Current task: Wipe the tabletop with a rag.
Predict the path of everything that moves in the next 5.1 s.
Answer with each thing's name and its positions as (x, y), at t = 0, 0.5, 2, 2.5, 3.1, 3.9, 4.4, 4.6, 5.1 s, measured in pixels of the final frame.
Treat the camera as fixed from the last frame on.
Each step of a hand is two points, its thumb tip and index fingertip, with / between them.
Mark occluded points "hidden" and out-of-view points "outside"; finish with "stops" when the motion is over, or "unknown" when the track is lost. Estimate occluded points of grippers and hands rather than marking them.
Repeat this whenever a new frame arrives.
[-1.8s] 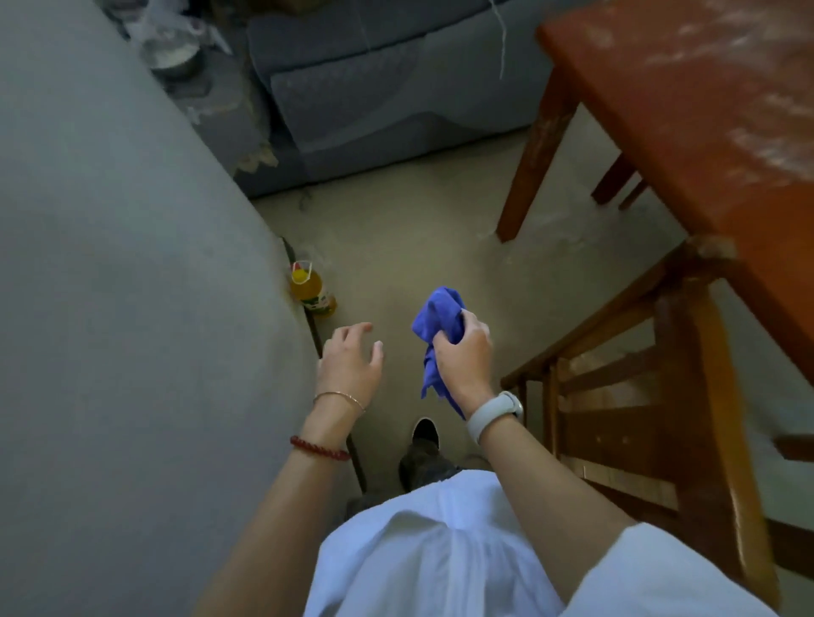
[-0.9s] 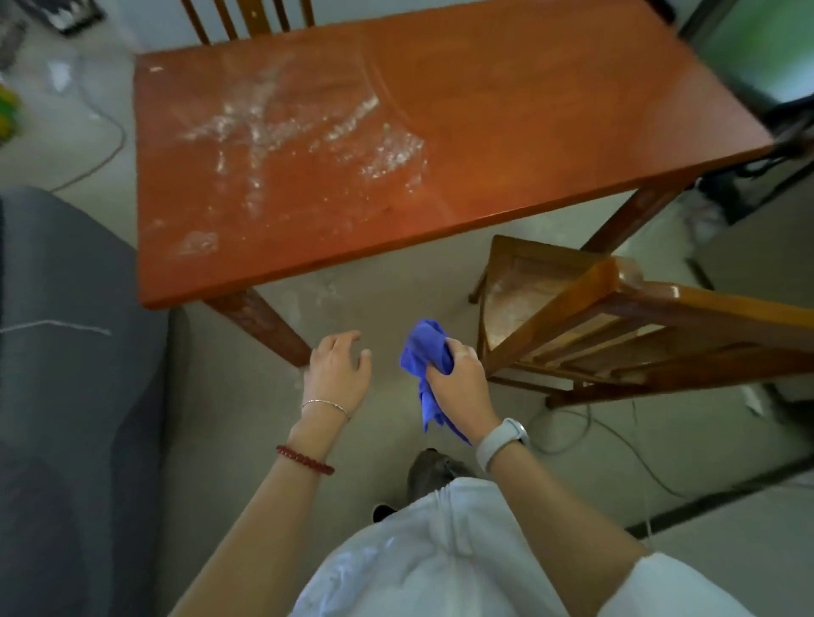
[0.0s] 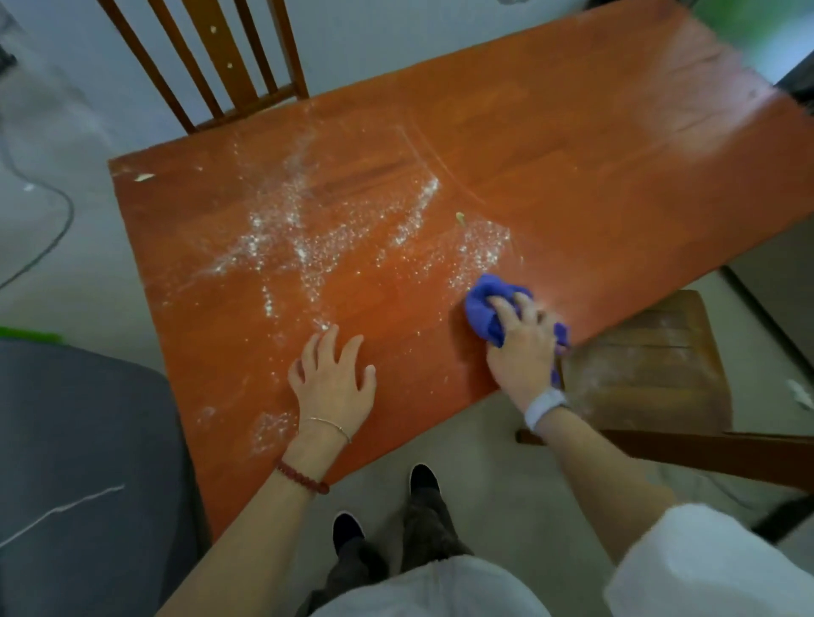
blue-purple rag: (501, 312) (464, 340) (409, 357) (507, 226) (509, 206) (335, 268) (282, 336) (370, 283) (319, 391)
left hand: (369, 363)/(358, 333) (260, 424)/(234, 390) (236, 403)/(207, 370) (263, 360)/(230, 347) (266, 359)/(232, 346) (262, 356)/(231, 348) (226, 368)/(223, 345) (202, 382)/(192, 358) (202, 391)/(192, 359)
right hand: (496, 346)/(493, 302) (448, 372)/(456, 329) (413, 363)/(414, 323) (502, 257)/(520, 215) (497, 227)/(514, 190) (344, 276)/(329, 244) (296, 346)/(269, 318) (376, 291)/(369, 251) (327, 399)/(313, 352)

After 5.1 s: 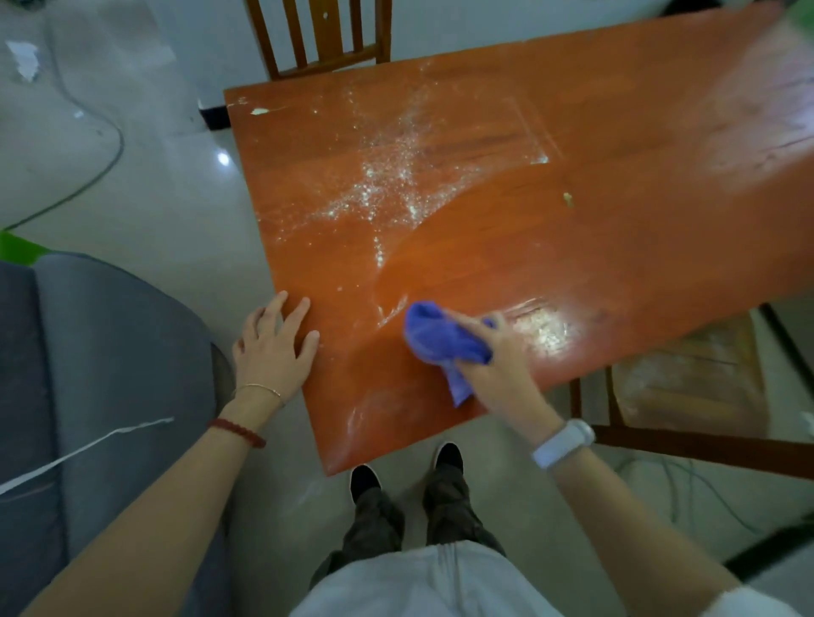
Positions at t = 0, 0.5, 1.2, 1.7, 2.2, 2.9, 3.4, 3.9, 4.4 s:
blue-purple rag: (446, 342) (353, 438) (380, 291) (305, 390) (426, 277) (579, 134) (530, 125) (441, 168) (326, 259)
left hand: (315, 329)/(303, 297) (300, 329)/(301, 298) (232, 350)/(221, 324) (251, 370)/(262, 349) (408, 260)/(392, 260) (409, 196)/(389, 184) (312, 233)/(262, 220) (297, 243)/(261, 219) (281, 262)/(261, 230)
right hand: (454, 350)/(444, 304) (367, 442)/(343, 411) (378, 306)/(384, 272) (317, 385)/(307, 369) (415, 318)/(421, 244) (563, 152)/(586, 144) (522, 143)/(532, 103) (434, 196)/(438, 160) (339, 278)/(322, 250)

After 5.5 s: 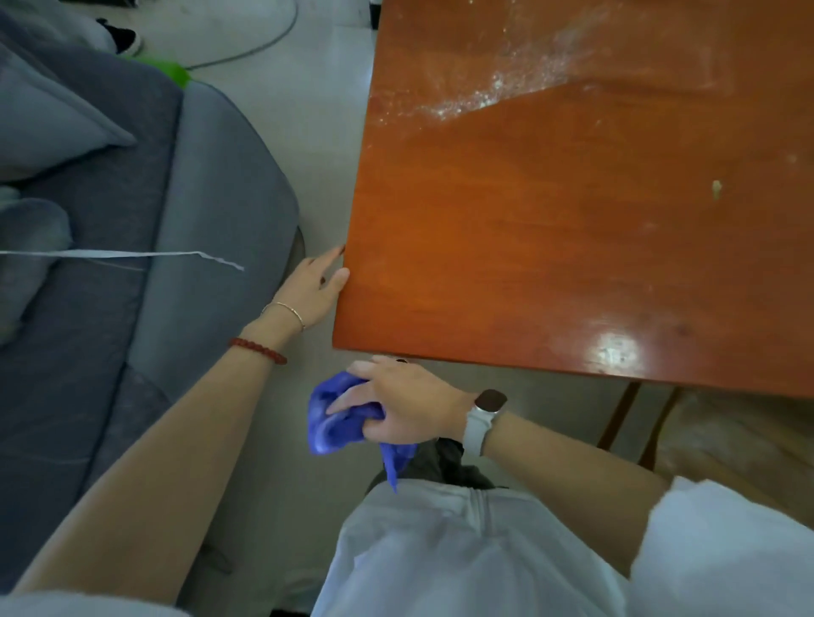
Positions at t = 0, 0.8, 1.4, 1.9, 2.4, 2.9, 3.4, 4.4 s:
blue-purple rag: (352, 416) (661, 133) (659, 5) outside outside outside outside outside
left hand: (348, 270)/(343, 245) (455, 111)/(426, 72) (531, 21)/outside outside outside outside outside (321, 22)/(319, 11)
right hand: (361, 418)/(329, 404) (662, 129)/(685, 103) (666, 6)/outside outside outside outside outside (408, 7)/outside

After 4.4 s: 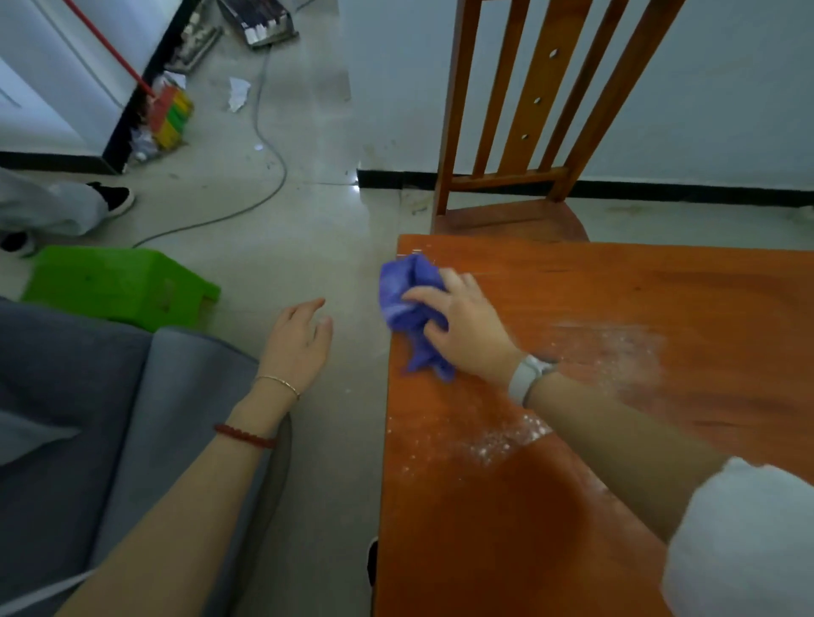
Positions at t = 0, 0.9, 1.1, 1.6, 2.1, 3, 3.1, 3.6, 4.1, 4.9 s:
blue-purple rag: (413, 303) (715, 328) (572, 341) (480, 387) (509, 470) (505, 583) outside outside outside (557, 597)
left hand: (323, 319)/(319, 298) (415, 365)/(399, 323) (415, 365)/(401, 325) (410, 366)/(400, 326) (411, 367)/(401, 328) (408, 445)/(394, 396) (405, 465)/(393, 414) (399, 495)/(391, 435) (390, 590)/(386, 514) outside/(385, 557)
right hand: (432, 318)/(407, 296) (722, 339)/(723, 309) (582, 362)/(563, 333) (505, 392)/(469, 377) (539, 480)/(507, 436) outside/(504, 567) outside outside outside outside/(572, 561)

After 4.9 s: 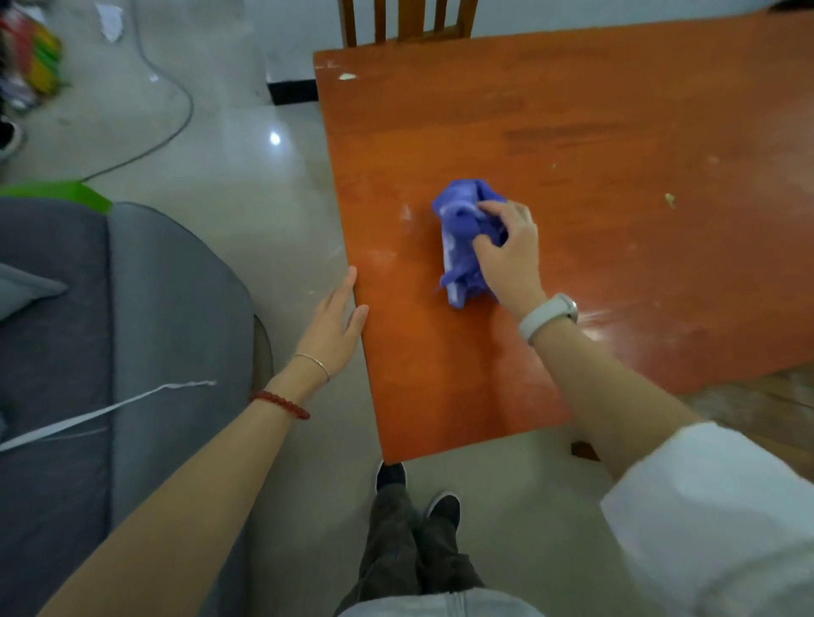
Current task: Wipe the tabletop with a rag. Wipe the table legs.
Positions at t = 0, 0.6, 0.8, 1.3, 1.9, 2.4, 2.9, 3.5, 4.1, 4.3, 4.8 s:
blue-purple rag: (468, 232) (386, 312) (418, 168) (380, 455) (500, 537) (530, 567) (465, 519) (494, 446) (454, 466) (459, 461) (446, 471)
left hand: (367, 302)/(352, 262) (294, 254)/(287, 232) (345, 254)/(331, 227) (370, 295)/(345, 263) (381, 446)/(360, 412) (501, 513)/(505, 516) (478, 510)/(465, 467) (477, 461)/(469, 415) (455, 443)/(452, 432) (451, 445)/(446, 439) (438, 455)/(435, 433)
right hand: (483, 240)/(474, 210) (412, 300)/(371, 295) (433, 174)/(416, 150) (414, 451)/(373, 453) (528, 551)/(493, 518) (549, 580)/(536, 540) (504, 486)/(503, 495) (511, 417)/(509, 429) (457, 467)/(454, 454) (465, 457)/(460, 448) (442, 469)/(441, 453)

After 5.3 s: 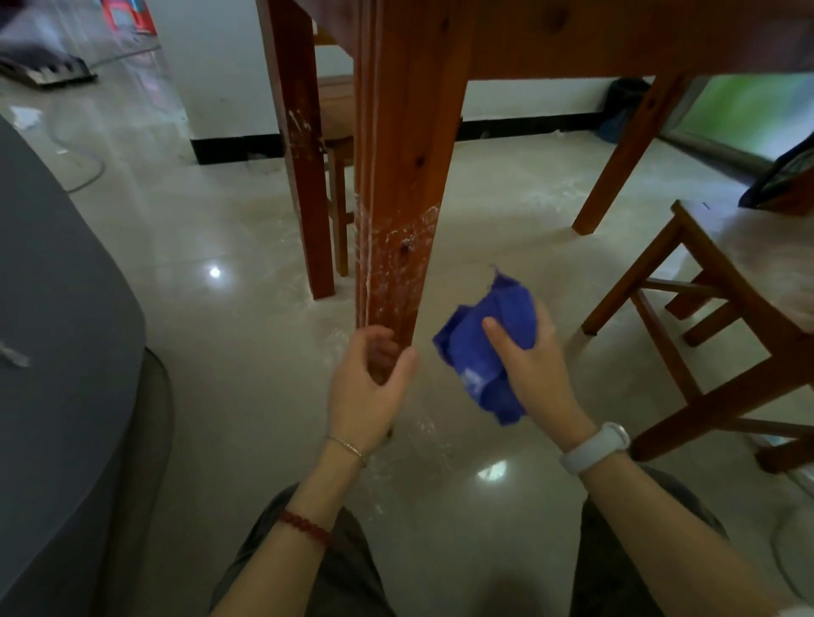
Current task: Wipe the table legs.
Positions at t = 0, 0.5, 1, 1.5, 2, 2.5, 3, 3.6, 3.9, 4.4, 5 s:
blue-purple rag: (490, 346) (410, 212) (377, 251) (373, 292) (389, 439) (406, 434) (423, 401) (401, 425) (383, 418) (454, 338) (445, 327)
left hand: (416, 346)/(398, 330) (342, 243)/(361, 226) (321, 273)/(342, 266) (324, 308)/(336, 291) (366, 417)/(358, 398) (404, 429)/(380, 405) (380, 414)/(385, 407) (356, 370)/(348, 349) (355, 376)/(348, 353) (367, 323)/(340, 300) (381, 287)/(356, 266)
right hand: (480, 311)/(499, 303) (417, 226)/(425, 164) (385, 267)/(381, 235) (394, 301)/(388, 287) (380, 426)/(385, 403) (420, 417)/(402, 404) (413, 401)/(429, 363) (404, 447)/(393, 417) (383, 437)/(364, 418) (451, 337)/(449, 314) (428, 323)/(437, 304)

